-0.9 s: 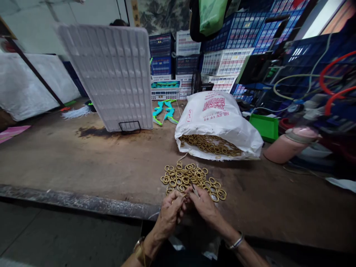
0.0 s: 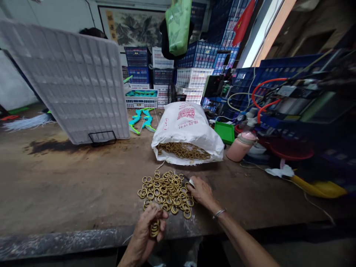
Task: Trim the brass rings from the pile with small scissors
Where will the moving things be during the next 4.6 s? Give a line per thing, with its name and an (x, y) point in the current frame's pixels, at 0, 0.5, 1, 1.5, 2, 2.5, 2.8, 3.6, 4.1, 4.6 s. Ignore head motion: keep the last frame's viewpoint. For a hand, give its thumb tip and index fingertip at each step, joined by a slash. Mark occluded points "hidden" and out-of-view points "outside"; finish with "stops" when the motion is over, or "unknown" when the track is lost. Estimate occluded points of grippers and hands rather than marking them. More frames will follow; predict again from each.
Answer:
small scissors with white grip: (189, 181) (181, 188) (168, 198) (171, 198) (169, 205) (165, 216) (167, 210) (194, 182) (173, 206) (168, 211)
bunch of brass rings: (155, 226) (154, 223) (154, 215) (156, 215) (155, 218) (151, 222) (153, 225) (156, 239) (156, 235) (150, 234)
left hand: (157, 207)/(161, 210) (159, 205)/(158, 209) (158, 210)/(159, 211) (161, 213)/(161, 217) (161, 213)/(161, 220) (160, 215)/(158, 222) (161, 220)/(160, 228) (162, 219)/(164, 217) (158, 213)/(160, 213) (161, 223)/(159, 232)
right hand: (190, 184)/(191, 184) (177, 191)/(177, 193) (161, 211)/(163, 209) (162, 206)/(164, 209) (161, 209)/(165, 214) (168, 220)/(166, 224) (175, 217)/(170, 216) (196, 187)/(196, 187) (167, 205)/(169, 208) (162, 213)/(165, 220)

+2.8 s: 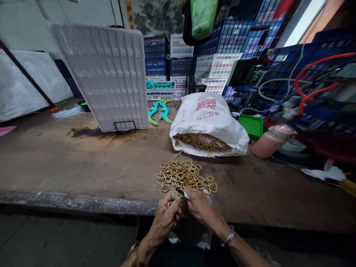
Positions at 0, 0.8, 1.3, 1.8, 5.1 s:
small scissors with white grip: (184, 194) (211, 173) (191, 190) (186, 193) (209, 193)
bunch of brass rings: (172, 202) (175, 213) (175, 211) (170, 208) hidden
left hand: (180, 199)/(178, 206) (181, 198)/(182, 198) (177, 193)/(178, 194) (180, 201)/(178, 209) unknown
right hand: (191, 200)/(186, 199) (213, 177)/(213, 177) (185, 188)/(186, 191) (180, 194)/(183, 201) (222, 202)/(213, 192)

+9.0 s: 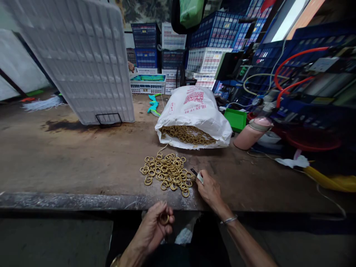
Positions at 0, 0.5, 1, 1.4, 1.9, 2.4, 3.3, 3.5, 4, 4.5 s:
small scissors with white grip: (197, 175) (174, 199) (172, 197) (167, 204) (172, 200) (186, 190) (188, 188) (185, 189) (175, 195) (174, 191)
bunch of brass rings: (164, 218) (163, 201) (163, 202) (161, 202) (163, 207) (157, 220) (156, 221) (159, 213) (163, 199) (162, 199)
left hand: (166, 201)/(167, 208) (162, 201)/(163, 209) (161, 201)/(163, 210) (163, 201)/(161, 208) (163, 207)/(163, 215) (161, 205)/(164, 204) (162, 204)/(162, 210) (167, 197)/(167, 196) (163, 195)/(162, 202) (163, 199)/(164, 205)
right hand: (197, 178)/(197, 178) (166, 198)/(167, 202) (165, 196)/(165, 202) (172, 208)/(167, 209) (181, 205)/(175, 202) (188, 192)/(188, 189) (189, 190)/(190, 188) (187, 191)/(184, 190) (167, 195)/(168, 199) (165, 195)/(168, 202)

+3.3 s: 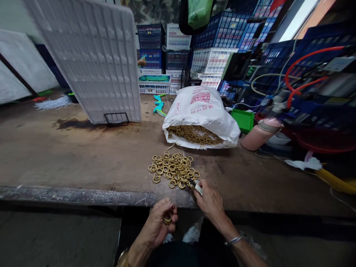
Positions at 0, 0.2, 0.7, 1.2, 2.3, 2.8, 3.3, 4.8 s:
small scissors with white grip: (196, 187) (194, 188) (184, 193) (184, 189) (175, 201) (172, 202) (153, 182) (171, 183)
bunch of brass rings: (167, 217) (169, 210) (173, 196) (172, 197) (167, 200) (165, 203) (139, 220) (160, 189)
left hand: (173, 201)/(172, 207) (178, 195)/(177, 194) (173, 193)/(172, 200) (174, 196)/(174, 203) (168, 197)/(169, 204) (165, 202)/(166, 213) (143, 201)/(145, 201) (163, 189)/(163, 193)
right hand: (197, 189)/(198, 187) (196, 190)/(193, 189) (177, 193)/(178, 197) (175, 192)/(178, 200) (180, 206)/(174, 206) (179, 207)/(173, 204) (160, 185)/(156, 176) (164, 185)/(168, 191)

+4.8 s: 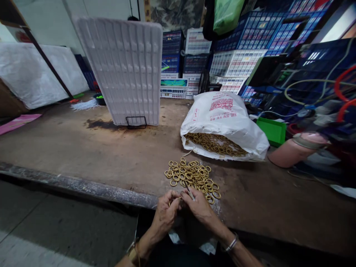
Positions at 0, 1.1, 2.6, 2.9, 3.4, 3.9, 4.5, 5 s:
small scissors with white grip: (190, 192) (213, 185) (195, 194) (197, 189) (191, 200) (214, 179) (214, 180) (197, 193)
bunch of brass rings: (179, 197) (182, 206) (182, 200) (184, 199) (184, 200) (177, 212) (178, 212) (183, 196)
left hand: (182, 197)/(182, 202) (184, 199)/(185, 205) (185, 196)/(184, 204) (184, 196)/(183, 202) (186, 198)/(182, 207) (182, 194)/(183, 200) (184, 195)/(183, 200) (184, 190)/(183, 199)
right hand: (182, 193)/(185, 200) (216, 189)/(212, 190) (187, 192)/(190, 200) (190, 192)/(190, 197) (196, 208)/(191, 205) (215, 182)/(214, 183) (214, 181)/(212, 181) (191, 190)/(190, 194)

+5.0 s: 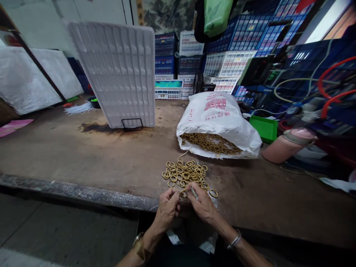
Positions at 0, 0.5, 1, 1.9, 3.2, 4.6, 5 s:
small scissors with white grip: (194, 192) (190, 192) (186, 197) (209, 180) (189, 190) (213, 180) (209, 179)
bunch of brass rings: (180, 197) (182, 195) (181, 197) (174, 208) (173, 199) (176, 209) (175, 206)
right hand: (187, 190)/(187, 194) (185, 190)/(187, 196) (193, 204)/(187, 202) (207, 182)/(208, 185) (183, 189)/(185, 197) (212, 183)/(214, 187) (211, 184)/(211, 185)

